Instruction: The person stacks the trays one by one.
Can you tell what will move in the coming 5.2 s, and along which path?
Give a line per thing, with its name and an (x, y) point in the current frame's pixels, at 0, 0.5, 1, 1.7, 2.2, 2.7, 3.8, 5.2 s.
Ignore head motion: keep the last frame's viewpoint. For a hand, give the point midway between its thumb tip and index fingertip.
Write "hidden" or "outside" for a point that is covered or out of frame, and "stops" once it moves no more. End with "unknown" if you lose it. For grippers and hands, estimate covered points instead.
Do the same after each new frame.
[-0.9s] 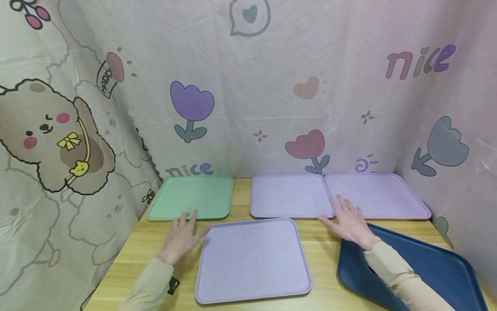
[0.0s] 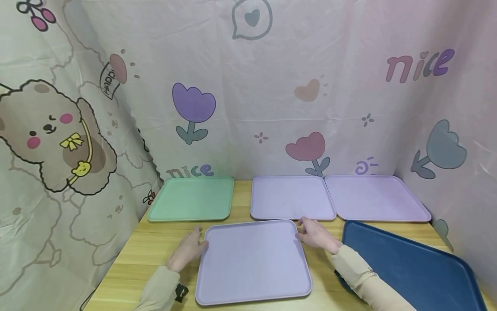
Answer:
lavender tray: (253, 260) (253, 260) (256, 261) (271, 260) (276, 262) (276, 262) (275, 262) (262, 274)
left hand: (197, 236) (197, 243) (202, 242) (216, 240) (220, 240) (221, 241) (221, 241) (283, 228)
right hand: (293, 233) (294, 235) (299, 237) (316, 232) (318, 241) (319, 242) (319, 242) (384, 230)

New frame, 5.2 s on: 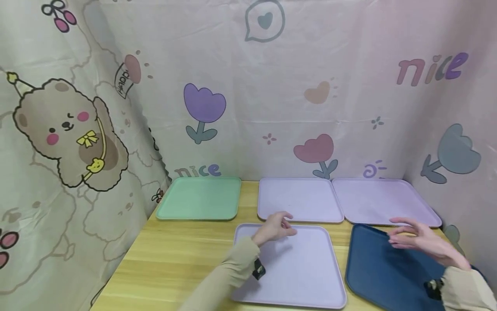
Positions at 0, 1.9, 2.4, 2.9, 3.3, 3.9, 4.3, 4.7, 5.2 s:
dark blue tray: (412, 276) (410, 271) (387, 258) (354, 241) (330, 234) (304, 235) (296, 241) (289, 250) (286, 255)
left hand: (291, 229) (347, 249) (326, 234) (297, 225) (273, 221) (247, 225) (238, 233) (232, 242) (229, 246)

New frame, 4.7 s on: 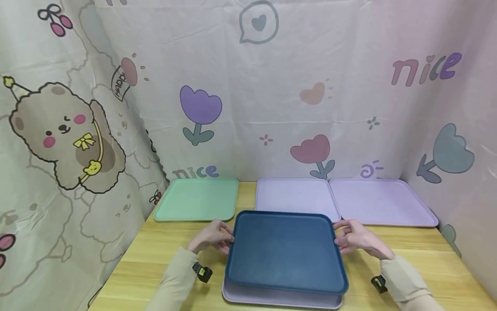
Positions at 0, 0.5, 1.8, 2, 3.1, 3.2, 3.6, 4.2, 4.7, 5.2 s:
dark blue tray: (285, 250) (282, 255) (281, 259) stops
left hand: (229, 242) (226, 246) (224, 249) stops
right hand: (334, 239) (330, 242) (328, 246) (328, 247) stops

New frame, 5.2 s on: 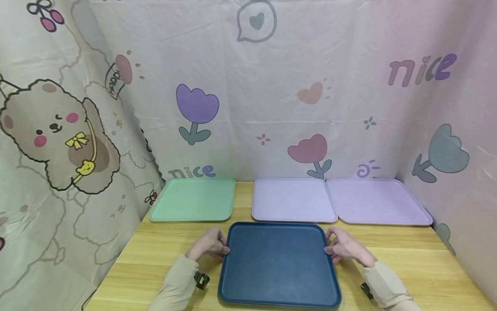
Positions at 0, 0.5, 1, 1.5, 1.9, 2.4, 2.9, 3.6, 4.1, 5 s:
left hand: (220, 253) (221, 250) (229, 222) (241, 210) (248, 209) (242, 216) (238, 212) (244, 203) (242, 195) (240, 194)
right hand: (322, 249) (324, 244) (336, 220) (336, 217) (335, 216) (332, 216) (327, 213) (322, 202) stops

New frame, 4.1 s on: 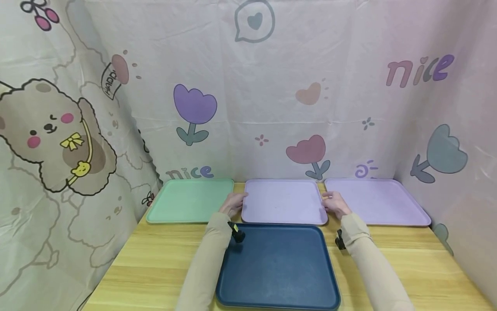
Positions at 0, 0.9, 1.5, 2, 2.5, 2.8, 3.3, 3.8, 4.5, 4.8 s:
lavender tray: (283, 201) (283, 198) (280, 198) (277, 207) (278, 222) (279, 233) (277, 249) (277, 255) (276, 259) (276, 261)
left hand: (241, 196) (238, 195) (231, 195) (226, 204) (225, 218) (224, 228) (220, 244) (219, 248) (217, 251) (218, 252)
right hand: (320, 202) (321, 202) (320, 196) (320, 204) (321, 217) (322, 227) (320, 236) (320, 241) stops

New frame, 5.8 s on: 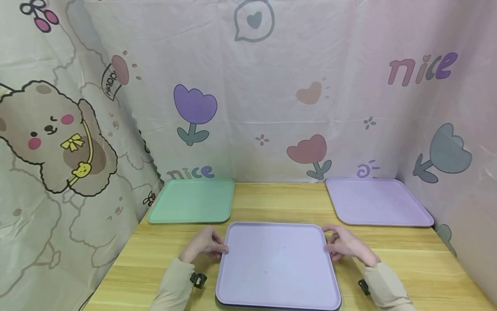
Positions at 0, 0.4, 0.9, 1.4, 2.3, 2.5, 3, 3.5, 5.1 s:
lavender tray: (377, 201) (377, 201) (377, 201) (377, 201) (377, 201) (378, 202) (376, 203) (360, 203) (331, 201)
left hand: (220, 254) (220, 251) (222, 244) (222, 240) (218, 230) stops
right hand: (321, 244) (320, 244) (320, 243) (321, 239) (335, 212) (332, 212) (329, 212) (314, 205) (370, 206)

